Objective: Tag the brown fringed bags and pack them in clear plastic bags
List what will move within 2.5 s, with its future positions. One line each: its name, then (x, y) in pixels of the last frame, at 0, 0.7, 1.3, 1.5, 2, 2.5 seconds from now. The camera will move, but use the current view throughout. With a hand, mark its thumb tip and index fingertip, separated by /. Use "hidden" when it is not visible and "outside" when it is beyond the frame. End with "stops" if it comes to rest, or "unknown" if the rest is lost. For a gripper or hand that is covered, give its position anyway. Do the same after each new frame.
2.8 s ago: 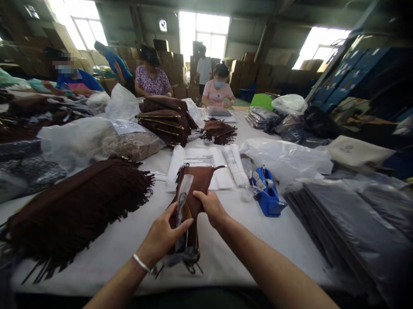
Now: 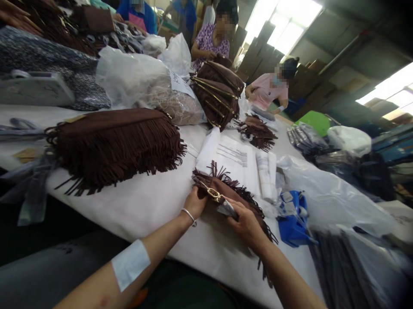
brown fringed bag with wrist strap: (232, 202) (238, 218) (235, 218) (240, 219) (240, 221) (238, 218)
left hand: (211, 196)/(207, 188) (171, 208)/(172, 199) (168, 210)/(171, 202) (163, 208)/(168, 201) (213, 258)/(223, 255) (184, 227)/(185, 225)
right hand: (232, 218)/(220, 202) (205, 230)/(204, 209) (173, 223)/(170, 212) (190, 217)/(187, 212) (209, 230)/(213, 207) (214, 233)/(214, 211)

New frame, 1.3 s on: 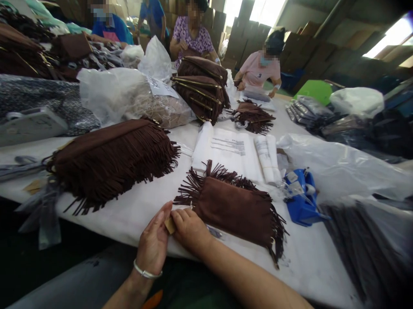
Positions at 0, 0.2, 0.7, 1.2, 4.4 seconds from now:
brown fringed bag with wrist strap: (234, 209) (237, 210) (239, 211) (239, 208) (235, 218)
left hand: (164, 214)/(167, 205) (158, 214)/(163, 205) (217, 251)/(227, 247) (183, 227)/(186, 225) (211, 179)/(212, 192)
right hand: (174, 225)/(170, 215) (187, 217)/(184, 212) (209, 226)/(210, 203) (218, 228)/(212, 206) (272, 195)/(259, 209)

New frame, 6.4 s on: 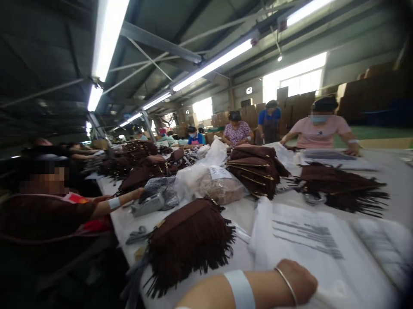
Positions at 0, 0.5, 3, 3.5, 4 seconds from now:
clear plastic bag with printed text: (307, 253) (322, 255) hidden hidden hidden
left hand: (310, 295)/(306, 290) (324, 281)/(319, 278) unknown

